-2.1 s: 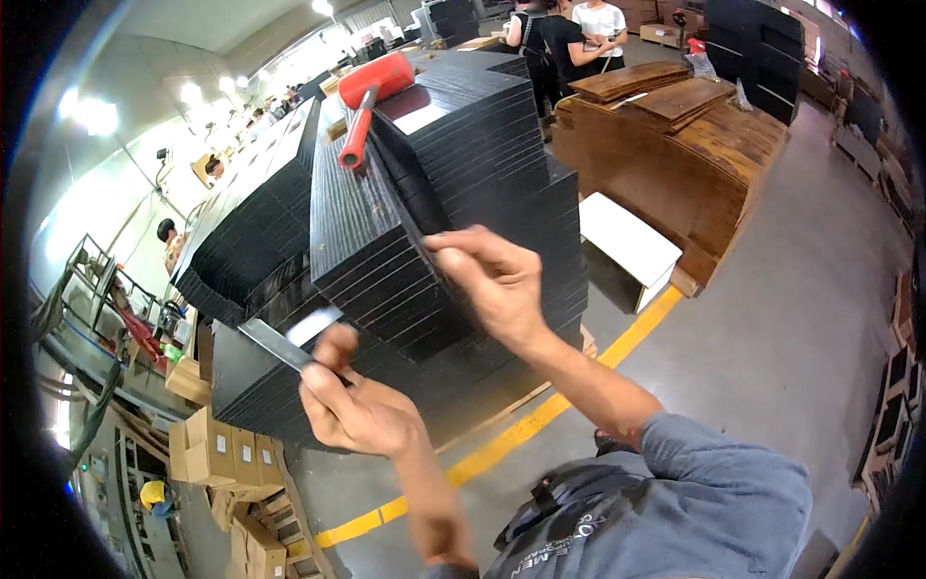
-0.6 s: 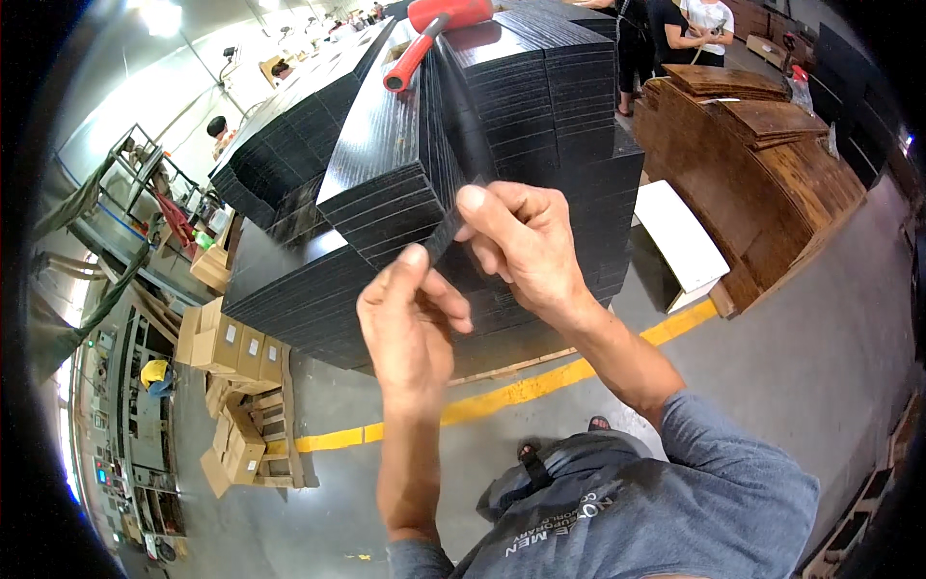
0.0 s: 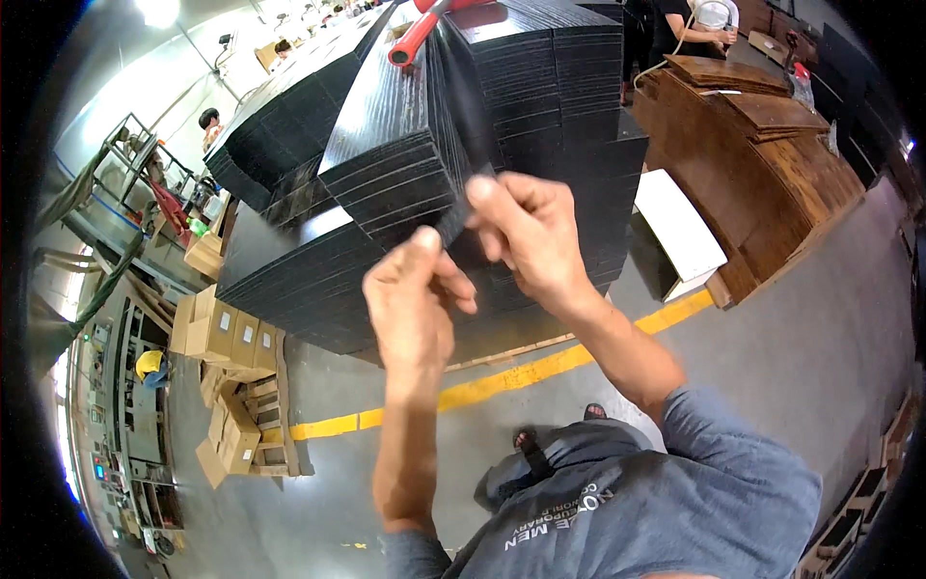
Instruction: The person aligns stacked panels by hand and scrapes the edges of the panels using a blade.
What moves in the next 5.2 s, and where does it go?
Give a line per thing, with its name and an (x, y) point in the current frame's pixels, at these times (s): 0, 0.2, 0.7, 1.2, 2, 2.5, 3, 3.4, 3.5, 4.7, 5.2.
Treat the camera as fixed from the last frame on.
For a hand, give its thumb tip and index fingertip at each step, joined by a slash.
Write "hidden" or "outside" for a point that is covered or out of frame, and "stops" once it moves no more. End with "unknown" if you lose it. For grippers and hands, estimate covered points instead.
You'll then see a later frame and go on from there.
flat metal scraper blade: (453, 221) (476, 261) (486, 268) (468, 254) (525, 338) (490, 375) (467, 369) (226, 333) (199, 273) (225, 210) (411, 212)
left hand: (421, 234)/(446, 269) (450, 269)/(471, 303) (468, 278)/(483, 312) (444, 263)/(461, 304) (519, 358)/(532, 374) (492, 395)/(509, 403) (469, 394)/(487, 397) (270, 355)/(296, 318) (227, 308)/(254, 263) (250, 246)/(282, 220) (372, 259)/(426, 293)
right hand: (475, 186)/(475, 233) (492, 223)/(493, 266) (491, 226)/(499, 268) (485, 222)/(494, 264) (524, 300)/(541, 319) (489, 243)/(501, 242) (412, 156)/(408, 110) (404, 181)/(402, 121) (390, 184)/(389, 127) (382, 177)/(378, 139) (432, 158)/(423, 204)

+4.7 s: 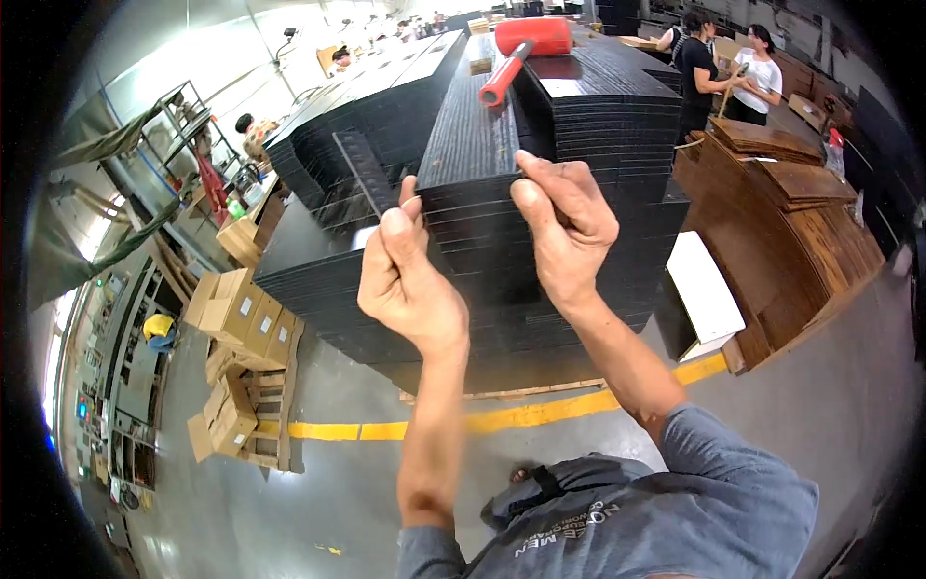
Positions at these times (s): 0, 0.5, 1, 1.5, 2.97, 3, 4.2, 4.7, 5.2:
flat metal scraper blade: (366, 177) (546, 224) (540, 201) (554, 198) (510, 180) (506, 176) (503, 208) (500, 221) (507, 230)
left hand: (388, 215)/(416, 203) (514, 251)/(542, 288) (487, 149)/(493, 142) (493, 154)/(494, 144) (471, 158)/(477, 149) (468, 157)/(475, 148) (446, 178)/(422, 146) (457, 186)/(441, 161) (450, 191)/(440, 172)
right hand: (515, 192)/(522, 162) (573, 188)/(549, 221) (562, 134)/(557, 181) (568, 139)/(564, 173) (550, 136)/(535, 183) (547, 133)/(532, 180) (518, 199)/(521, 179) (518, 213)/(511, 201) (523, 217)/(518, 201)

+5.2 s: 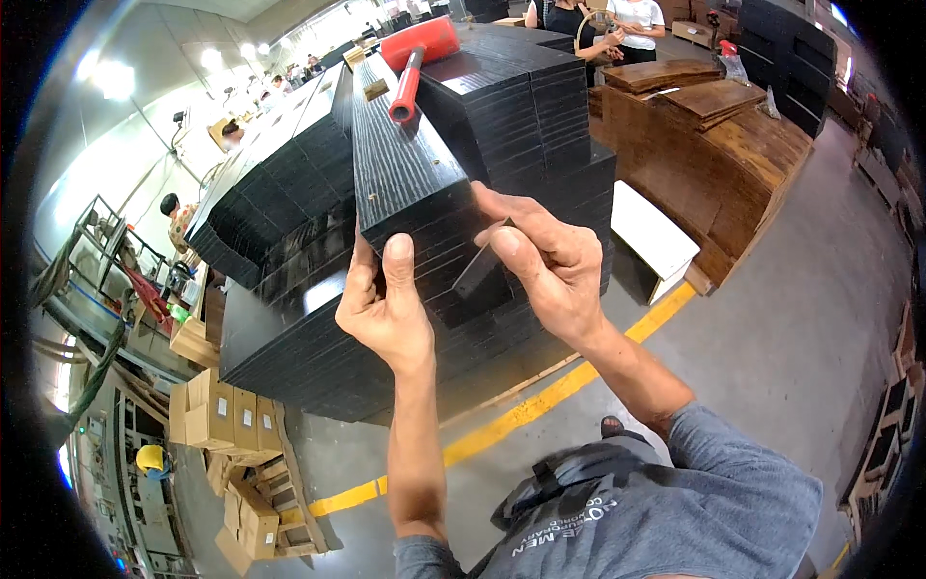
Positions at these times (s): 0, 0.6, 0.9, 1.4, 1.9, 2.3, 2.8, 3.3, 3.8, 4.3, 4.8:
flat metal scraper blade: (482, 263) (480, 259) (500, 298) (494, 317) (546, 191) (565, 164) (585, 191) (586, 196) (584, 205) (576, 197) (587, 174)
left hand: (401, 241)/(381, 223) (400, 253)/(392, 240) (483, 337)/(458, 300) (487, 350)/(486, 326) (548, 233)/(549, 203) (567, 198)/(573, 161) (567, 235)/(597, 180) (567, 244)/(598, 184) (581, 270)/(606, 193) (582, 245)/(594, 201) (578, 233)/(613, 163)
right hand: (495, 244)/(482, 228) (502, 241)/(489, 230) (516, 273)/(505, 286) (586, 238)/(560, 232) (547, 149)/(522, 144) (561, 142)/(544, 142) (568, 145)/(551, 142) (568, 144)/(553, 139) (560, 150)/(547, 133) (569, 146)/(556, 124) (567, 148)/(557, 120)

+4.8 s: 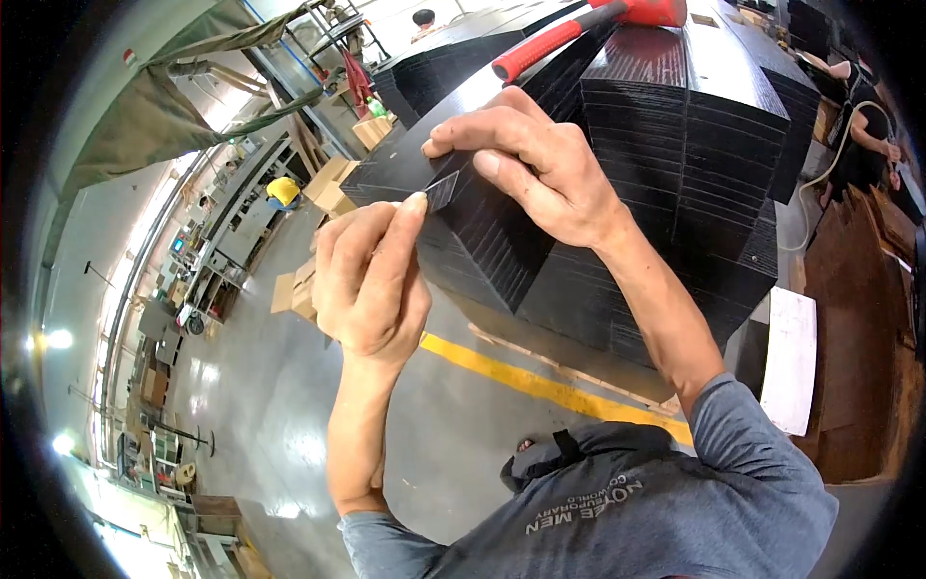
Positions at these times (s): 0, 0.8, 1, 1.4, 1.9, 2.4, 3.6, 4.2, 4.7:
flat metal scraper blade: (437, 194) (462, 270) (382, 275) (398, 220) (435, 258) (353, 220) (401, 192) (378, 188) (349, 173)
left hand: (401, 234)/(417, 197) (431, 289)/(445, 273) (379, 295)/(372, 280) (383, 242)/(372, 219) (412, 267)/(413, 254) (356, 233)/(353, 226) (401, 206)/(396, 189) (375, 204)/(374, 190) (349, 185)/(339, 175)
right hand: (480, 160)/(445, 132) (484, 171)/(447, 140) (439, 236)/(433, 158) (461, 187)/(435, 163) (436, 209)/(430, 164) (416, 194)/(424, 160) (493, 207)/(514, 159) (453, 210)/(465, 165) (388, 173)/(379, 137)

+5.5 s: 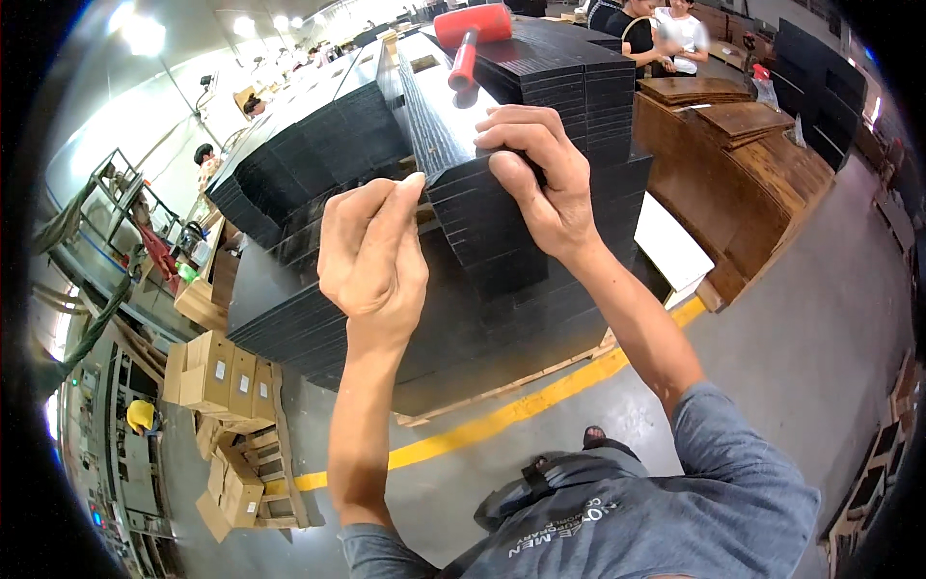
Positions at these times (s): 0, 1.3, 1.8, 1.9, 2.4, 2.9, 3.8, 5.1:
flat metal scraper blade: (430, 182) (475, 208) (475, 195) (490, 217) (479, 269) (470, 310) (506, 228) (503, 200)
left hand: (401, 208)/(417, 177) (444, 236)/(468, 206) (443, 232)/(469, 200) (452, 250)/(480, 215) (478, 302)/(500, 277) (464, 322)/(465, 309) (483, 234)/(491, 259) (486, 199)/(487, 224)
right hand: (494, 162)/(489, 143) (515, 163)/(510, 150) (519, 170)/(514, 157) (516, 166)/(511, 153) (526, 176)/(518, 165) (551, 225)/(567, 188) (529, 199)/(527, 236) (529, 167)/(523, 203)

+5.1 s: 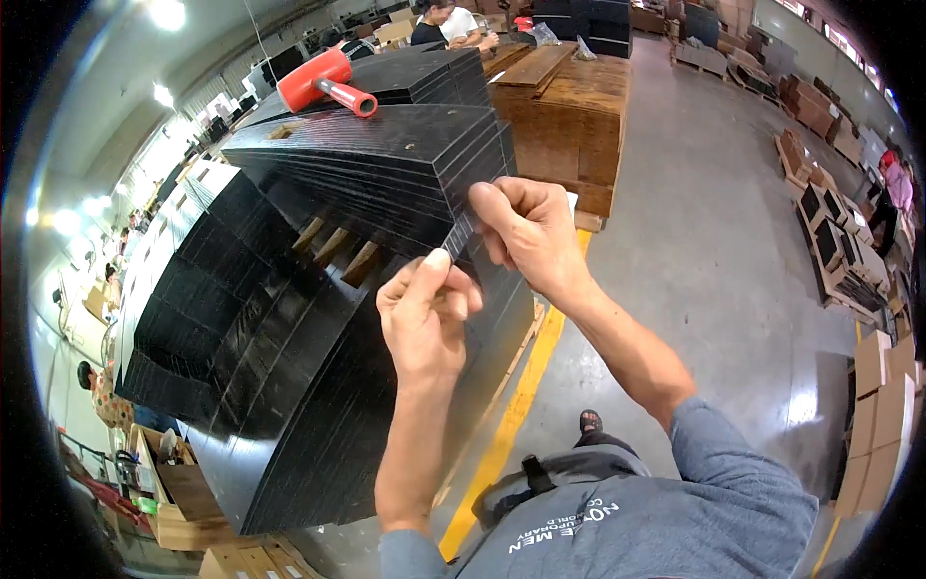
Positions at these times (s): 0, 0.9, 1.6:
flat metal scraper blade: (459, 236) (474, 269) (461, 266)
left hand: (433, 249)/(456, 276) (451, 278)/(464, 308) (439, 282)/(452, 316)
right hand: (474, 179)/(482, 227) (487, 224)/(495, 266) (486, 229)/(491, 271)

